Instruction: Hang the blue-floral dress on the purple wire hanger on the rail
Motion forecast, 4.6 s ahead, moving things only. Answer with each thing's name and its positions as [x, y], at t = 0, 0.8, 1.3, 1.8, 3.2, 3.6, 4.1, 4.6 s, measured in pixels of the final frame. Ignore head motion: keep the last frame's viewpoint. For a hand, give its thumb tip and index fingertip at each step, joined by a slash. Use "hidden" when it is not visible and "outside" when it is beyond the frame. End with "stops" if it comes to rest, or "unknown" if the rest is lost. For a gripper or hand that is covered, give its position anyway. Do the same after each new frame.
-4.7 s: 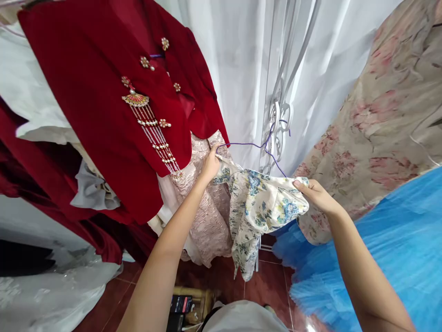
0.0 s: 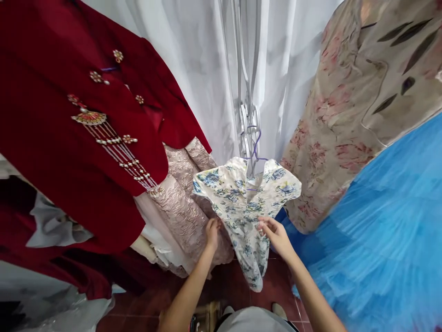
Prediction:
blue-floral white dress: [246, 210] [253, 198] [259, 203] [258, 211] [248, 207] [253, 250] [295, 255] [262, 234]
left hand: [218, 219]/[218, 224] [248, 211]/[249, 205] [268, 228]/[270, 226] [251, 181]/[257, 174] [191, 186]/[194, 189] [259, 209]/[260, 214] [258, 238]/[263, 236] [222, 208]/[230, 209]
right hand: [259, 221]/[256, 220] [248, 206]/[251, 220] [257, 173]/[253, 182] [261, 173]/[258, 185] [246, 211]/[250, 219] [251, 228]/[259, 235] [322, 207]/[312, 205] [268, 184]/[264, 187]

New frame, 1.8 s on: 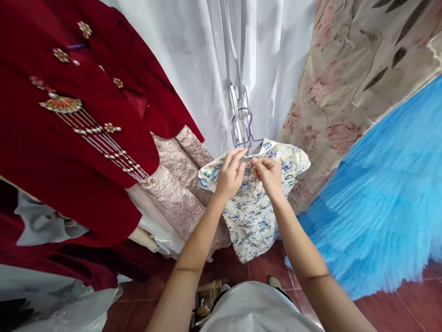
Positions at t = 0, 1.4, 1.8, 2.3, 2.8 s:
blue-floral white dress: [251, 196] [243, 194] [249, 232] [287, 234] [257, 217]
left hand: [244, 167]/[249, 160] [185, 176]/[188, 180] [253, 195]/[254, 199] [253, 222]/[258, 220] [216, 195]/[224, 195]
right hand: [253, 159]/[252, 171] [241, 197]/[245, 205] [246, 212]/[254, 219] [312, 189]/[303, 187] [261, 170]/[257, 174]

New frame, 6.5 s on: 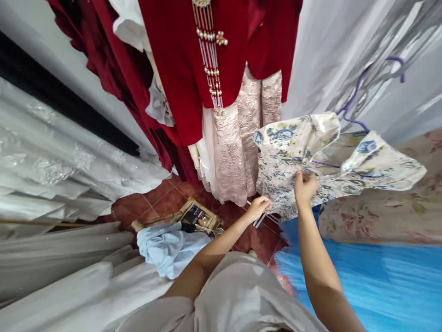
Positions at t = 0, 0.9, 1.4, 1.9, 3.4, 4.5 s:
blue-floral white dress: [314, 166] [295, 176] [298, 180] [305, 166] [275, 238] [286, 212]
left hand: [272, 202]/[272, 205] [278, 201]/[274, 203] [328, 143]/[329, 146] [262, 106]/[260, 111] [303, 218]/[297, 226] [247, 167]/[253, 165]
right hand: [299, 170]/[300, 174] [326, 143]/[319, 152] [331, 144]/[325, 155] [284, 180]/[284, 187] [293, 236]/[285, 236] [332, 224]/[330, 219]

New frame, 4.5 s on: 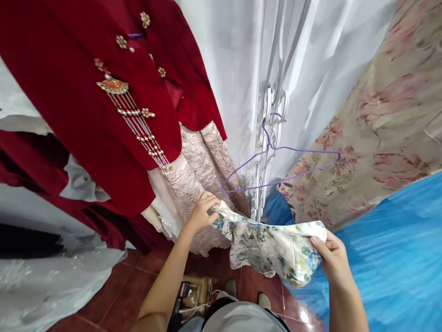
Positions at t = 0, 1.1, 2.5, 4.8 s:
blue-floral white dress: [269, 245] [259, 211] [272, 210] [260, 205]
left hand: [217, 212]/[221, 209] [231, 183]/[228, 187] [219, 196]/[220, 188] unknown
right hand: [308, 239]/[304, 232] [315, 167]/[314, 170] unknown

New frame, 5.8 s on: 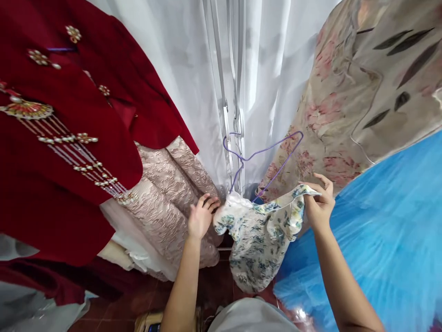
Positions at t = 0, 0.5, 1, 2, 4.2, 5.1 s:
blue-floral white dress: [258, 236] [284, 235] [282, 246] [207, 241] [217, 241] [229, 236]
purple wire hanger: [249, 163] [242, 175] [229, 175] stops
left hand: [199, 204]/[211, 195] [249, 229]/[244, 215] [248, 251]/[244, 253] [151, 209]/[159, 205] [152, 212]/[145, 210] [205, 184]/[204, 181]
right hand: [302, 187]/[298, 186] [283, 202]/[276, 199] [299, 208]/[293, 206] [242, 207]/[243, 213] [246, 215]/[244, 219] [265, 216]/[259, 216]

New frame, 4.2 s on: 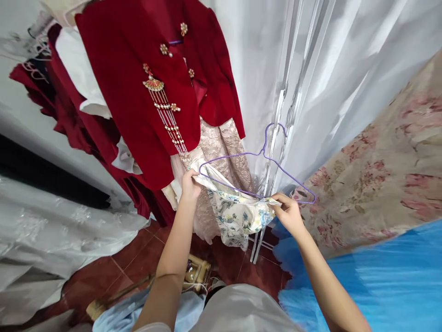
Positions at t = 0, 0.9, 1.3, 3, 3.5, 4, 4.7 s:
blue-floral white dress: [238, 212] [250, 212] [277, 211] hidden hidden [275, 196] [268, 196]
purple wire hanger: [261, 162] [267, 161] [275, 160] hidden hidden [283, 155] [283, 155]
left hand: [198, 171]/[194, 168] [242, 163]/[242, 159] [245, 171]/[245, 170] unknown
right hand: [271, 203]/[268, 206] [291, 210]/[285, 208] [340, 191]/[331, 195] [259, 260]/[252, 259] [287, 277]/[281, 285] [262, 203]/[264, 205] [254, 211]/[250, 220]

